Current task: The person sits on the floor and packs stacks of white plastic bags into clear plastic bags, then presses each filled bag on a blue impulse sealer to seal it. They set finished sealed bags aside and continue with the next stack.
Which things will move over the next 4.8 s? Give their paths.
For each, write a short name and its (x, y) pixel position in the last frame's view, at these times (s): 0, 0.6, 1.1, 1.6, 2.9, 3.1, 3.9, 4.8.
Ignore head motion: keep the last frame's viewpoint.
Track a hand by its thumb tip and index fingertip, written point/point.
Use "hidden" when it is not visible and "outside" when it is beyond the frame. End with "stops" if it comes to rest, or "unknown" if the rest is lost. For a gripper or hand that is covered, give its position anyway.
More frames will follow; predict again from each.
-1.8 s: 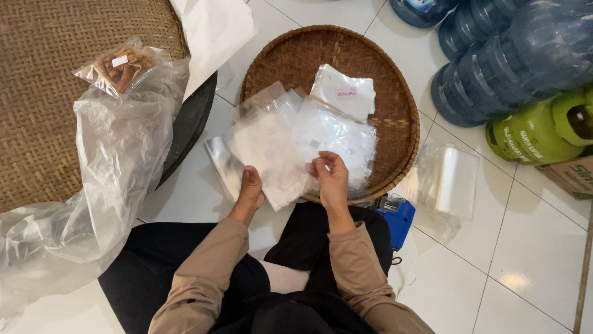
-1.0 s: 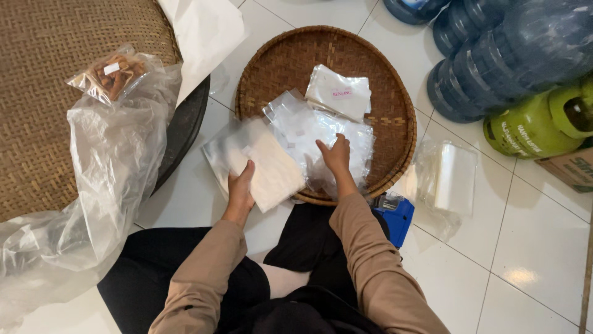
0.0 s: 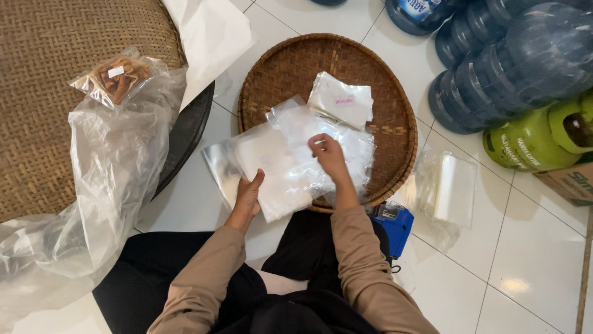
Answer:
stack of clear plastic bags: (273, 173) (265, 171) (262, 166) (259, 165) (260, 168) (257, 167) (258, 165) (264, 169)
left hand: (263, 169)/(261, 161) (261, 173)/(254, 163) (254, 167)/(250, 158) (255, 169)/(248, 158) (261, 172)/(254, 162) (260, 172)/(251, 162) (260, 172)/(251, 160) (264, 173)/(256, 160)
right hand: (308, 143)/(309, 143) (332, 153)/(342, 146) (295, 148)/(295, 144) (298, 145)/(300, 147) (321, 159)/(340, 147) (349, 151)/(349, 148) (336, 161)/(352, 153) (302, 151)/(314, 138)

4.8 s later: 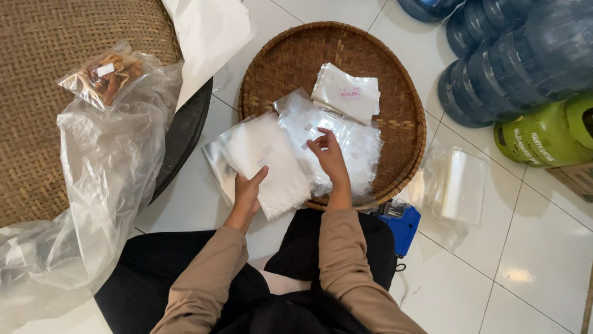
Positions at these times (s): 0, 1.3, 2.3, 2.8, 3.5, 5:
stack of clear plastic bags: (267, 164) (258, 158) (280, 169) (294, 153) (270, 147) (255, 154)
left hand: (267, 169)/(258, 155) (258, 164)/(246, 150) (275, 170)/(269, 158) (276, 166)/(269, 148) (262, 159)/(242, 146) (260, 168)/(257, 155)
right hand: (306, 145)/(318, 132) (309, 167)/(320, 164) (321, 166)/(316, 156) (286, 162)/(297, 148) (278, 164)/(284, 148) (332, 165)/(364, 145)

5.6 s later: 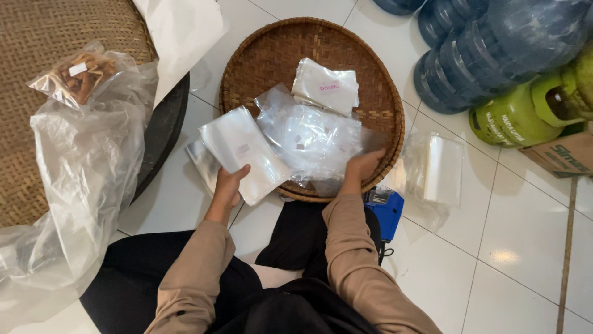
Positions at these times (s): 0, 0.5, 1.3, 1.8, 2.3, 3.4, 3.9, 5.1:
stack of clear plastic bags: (244, 154) (254, 158) (259, 158) (262, 156) (242, 142) (215, 167) stops
stack of clear plastic bags: hidden hidden hidden hidden hidden hidden (372, 116) (246, 138)
left hand: (249, 167)/(244, 156) (257, 169)/(254, 159) (250, 158)/(254, 153) (246, 157)/(236, 141) (236, 163)/(221, 151) (220, 180)/(195, 172) (252, 166)/(232, 150) (250, 160)/(250, 150)
right hand: (368, 151)/(390, 146) (356, 131)/(351, 123) (282, 154)/(285, 138) (267, 154)/(268, 146) (258, 159)/(266, 135) (333, 146)/(365, 129) (364, 127)/(365, 126) (305, 154)/(326, 145)

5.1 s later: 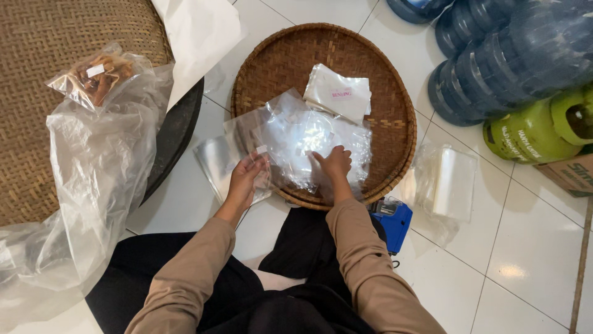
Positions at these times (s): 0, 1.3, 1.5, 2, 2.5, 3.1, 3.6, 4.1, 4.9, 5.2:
stack of clear plastic bags: (255, 141) (246, 153) (249, 148) (252, 144) (253, 148) (259, 151) (256, 151) (258, 145) (253, 153) (253, 155)
right hand: (313, 159)/(335, 151) (322, 133)/(324, 134) (302, 148)/(298, 147) (317, 157)/(346, 131) (338, 132)/(337, 123) (320, 157)/(356, 132) (373, 132)/(375, 130) (323, 133)/(331, 130) (312, 151)/(325, 144) (306, 139)/(304, 135)

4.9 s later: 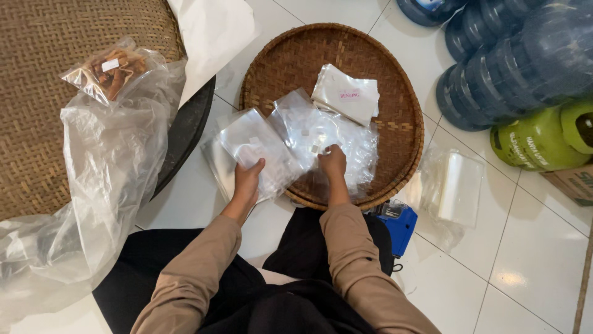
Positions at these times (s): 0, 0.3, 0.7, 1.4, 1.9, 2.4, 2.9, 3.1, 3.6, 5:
stack of clear plastic bags: (258, 151) (259, 153) (261, 143) (264, 153) (264, 154) (266, 149) (267, 137) (261, 143) (263, 139) (272, 149)
left hand: (263, 160)/(257, 149) (261, 159)/(258, 148) (236, 153)/(262, 144) (264, 162)/(261, 147) (264, 161)/(262, 147) (269, 159)/(271, 148) (262, 154)/(239, 137) (262, 159)/(232, 141) (264, 157)/(263, 147) (270, 159)/(269, 151)
right hand: (318, 152)/(330, 145) (313, 139)/(311, 136) (290, 163)/(291, 159) (316, 165)/(330, 137) (333, 134)/(344, 125) (298, 144)/(296, 135) (283, 146)/(291, 136) (266, 156)/(273, 140) (285, 152)/(281, 146) (376, 114)/(372, 111)

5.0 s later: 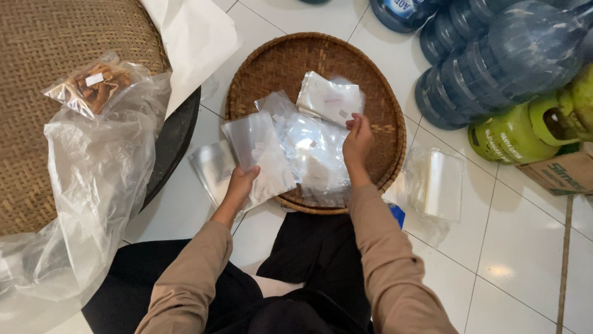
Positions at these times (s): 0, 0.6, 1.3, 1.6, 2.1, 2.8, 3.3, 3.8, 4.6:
stack of clear plastic bags: (260, 156) (271, 167) (252, 160) (255, 160) (250, 155) (245, 149) (270, 164) (273, 166) (264, 153)
left hand: (258, 167)/(257, 158) (270, 176)/(274, 173) (253, 169)/(251, 164) (256, 169)/(253, 163) (245, 159)/(251, 157) (247, 160)/(246, 155) (264, 168)/(267, 164) (259, 174)/(269, 161) (258, 166)/(234, 152)
right hand: (360, 118)/(355, 115) (287, 159)/(290, 162) (318, 166)/(334, 147) (355, 139)/(353, 138) (290, 163)/(287, 162) (278, 202)/(254, 174) (297, 151)/(304, 152) (301, 148)/(304, 160) (269, 163)/(272, 153)

